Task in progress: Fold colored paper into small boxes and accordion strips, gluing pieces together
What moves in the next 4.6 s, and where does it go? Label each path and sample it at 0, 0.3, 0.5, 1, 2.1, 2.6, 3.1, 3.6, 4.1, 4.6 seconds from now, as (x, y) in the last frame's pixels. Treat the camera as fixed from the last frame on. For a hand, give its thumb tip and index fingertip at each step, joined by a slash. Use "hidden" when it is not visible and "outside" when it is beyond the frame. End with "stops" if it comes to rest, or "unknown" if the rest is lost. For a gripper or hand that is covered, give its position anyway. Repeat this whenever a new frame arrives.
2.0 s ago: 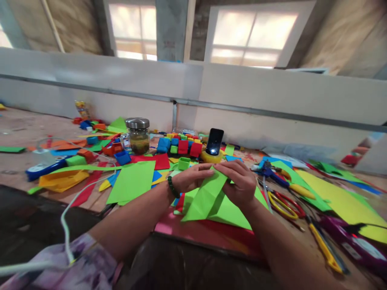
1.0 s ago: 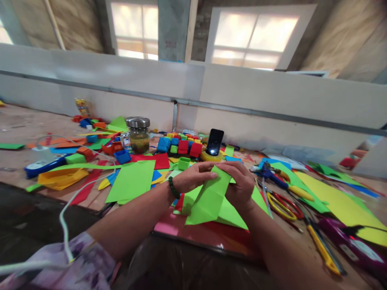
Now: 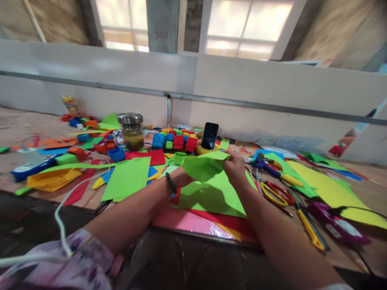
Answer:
creased green origami paper: (205, 166) (209, 149) (201, 143) (205, 146) (227, 148) (195, 178) (216, 190) (216, 191) (209, 169) (212, 171)
left hand: (210, 162)/(215, 166) (218, 172)/(213, 167) (206, 162)/(202, 159) (200, 153)/(200, 154) (207, 157)/(210, 159) (189, 153)/(195, 141) (207, 170)/(212, 158) (205, 167)/(215, 158) (203, 164)/(218, 148) (208, 167)/(211, 143)
right hand: (217, 158)/(216, 155) (211, 158)/(214, 157) (204, 160)/(211, 158) (203, 161)/(208, 157) (202, 161)/(205, 160) (196, 199)/(193, 203) (213, 165)/(205, 161) (213, 165)/(207, 163) (216, 164)/(212, 161) (221, 159)/(215, 155)

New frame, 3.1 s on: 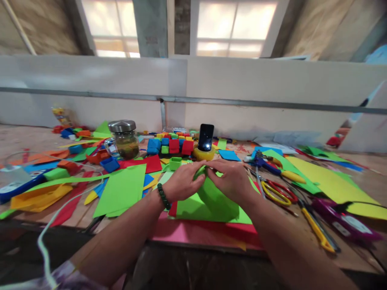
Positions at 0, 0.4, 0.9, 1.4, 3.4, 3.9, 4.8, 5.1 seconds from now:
creased green origami paper: (215, 196) (215, 197) (205, 175) (209, 175) (209, 200) (214, 202) (218, 201) (218, 200)
left hand: (204, 175)/(209, 161) (202, 172)/(212, 161) (199, 168)/(213, 151) (204, 172)/(206, 146) unknown
right hand: (210, 168)/(201, 165) (210, 169)/(203, 167) (213, 169)/(208, 165) (217, 162)/(211, 159) (210, 168)/(205, 168) (210, 172)/(207, 174) (214, 169)/(206, 169) (213, 171)/(208, 171)

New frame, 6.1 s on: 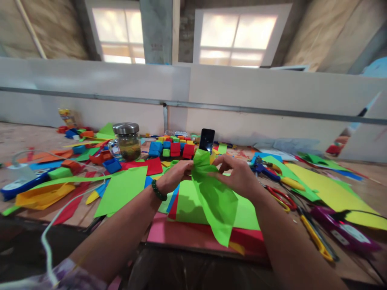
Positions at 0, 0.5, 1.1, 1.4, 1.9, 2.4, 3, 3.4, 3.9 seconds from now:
creased green origami paper: (215, 196) (214, 198) (216, 201) (218, 206) (218, 207) (216, 207) (218, 209) (218, 210) (216, 214)
left hand: (198, 165)/(206, 169) (199, 166)/(208, 168) (199, 169)/(202, 177) (202, 170)/(204, 179) (201, 174)/(208, 179) (198, 182)/(201, 182) (196, 181)/(208, 178) (194, 181)/(207, 179) (202, 181)/(204, 183)
right hand: (211, 173)/(213, 167) (214, 171)/(214, 167) (212, 172)/(208, 172) (211, 175)/(207, 174) (209, 177)/(205, 176) (207, 176)/(206, 176) (204, 175)/(203, 177) (204, 175)/(203, 179) (203, 176)/(208, 175)

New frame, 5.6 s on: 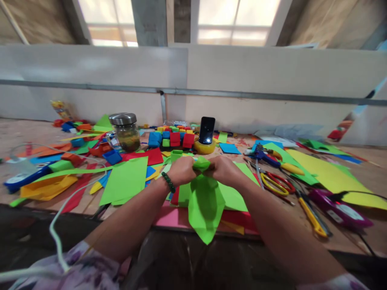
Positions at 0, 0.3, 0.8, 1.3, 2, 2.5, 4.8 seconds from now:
creased green origami paper: (206, 200) (209, 191) (210, 191) (206, 190) (208, 190) (204, 182) (199, 173)
right hand: (207, 173)/(207, 175) (206, 168)/(207, 171) (209, 160)/(206, 160) (204, 160)/(205, 164) (210, 162)/(205, 159) (209, 160)/(202, 155) (213, 157)/(213, 158)

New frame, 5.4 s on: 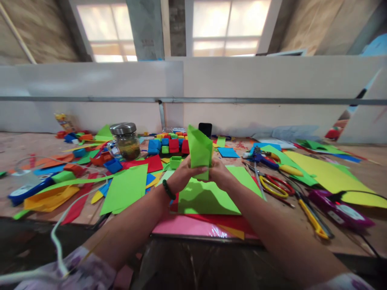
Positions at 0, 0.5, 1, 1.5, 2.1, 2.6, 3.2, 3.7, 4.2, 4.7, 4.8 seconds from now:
creased green origami paper: (200, 151) (193, 149) (196, 150) (197, 151) (206, 153) (207, 174) (208, 181) (213, 185) stops
left hand: (208, 169)/(208, 157) (190, 148)/(200, 152) (195, 151)/(204, 156) (192, 151)/(208, 157) (197, 153)/(206, 159) unknown
right hand: (195, 169)/(196, 164) (211, 152)/(214, 156) (200, 166)/(202, 168) (200, 170)/(203, 171) (206, 174)/(205, 178) (202, 194)/(192, 187) (213, 179)/(211, 173) (211, 180)/(211, 178) (215, 184)/(213, 180) stops

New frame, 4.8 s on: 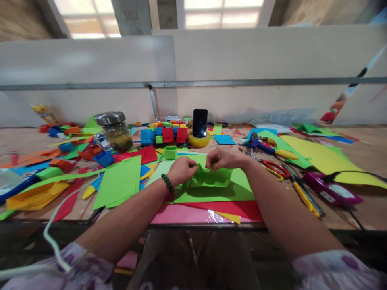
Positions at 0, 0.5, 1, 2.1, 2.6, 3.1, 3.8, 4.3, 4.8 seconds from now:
creased green origami paper: (210, 175) (213, 178) (215, 181) (206, 168) (201, 169) (201, 163) (202, 161) (202, 167) (203, 160)
left hand: (197, 167)/(196, 174) (198, 168)/(197, 174) (199, 169)/(200, 172) (202, 167)/(204, 155) (197, 166)/(199, 160) (197, 163)/(198, 154) (200, 164)/(203, 153) (198, 163)/(204, 156) (205, 161)/(203, 142)
right hand: (210, 171)/(209, 169) (215, 172)/(213, 170) (209, 170)/(212, 173) (208, 156)/(198, 151) (203, 158)/(189, 150) (204, 155)/(204, 156) (206, 153)/(200, 133) (201, 159)/(192, 140) (204, 150)/(198, 136)

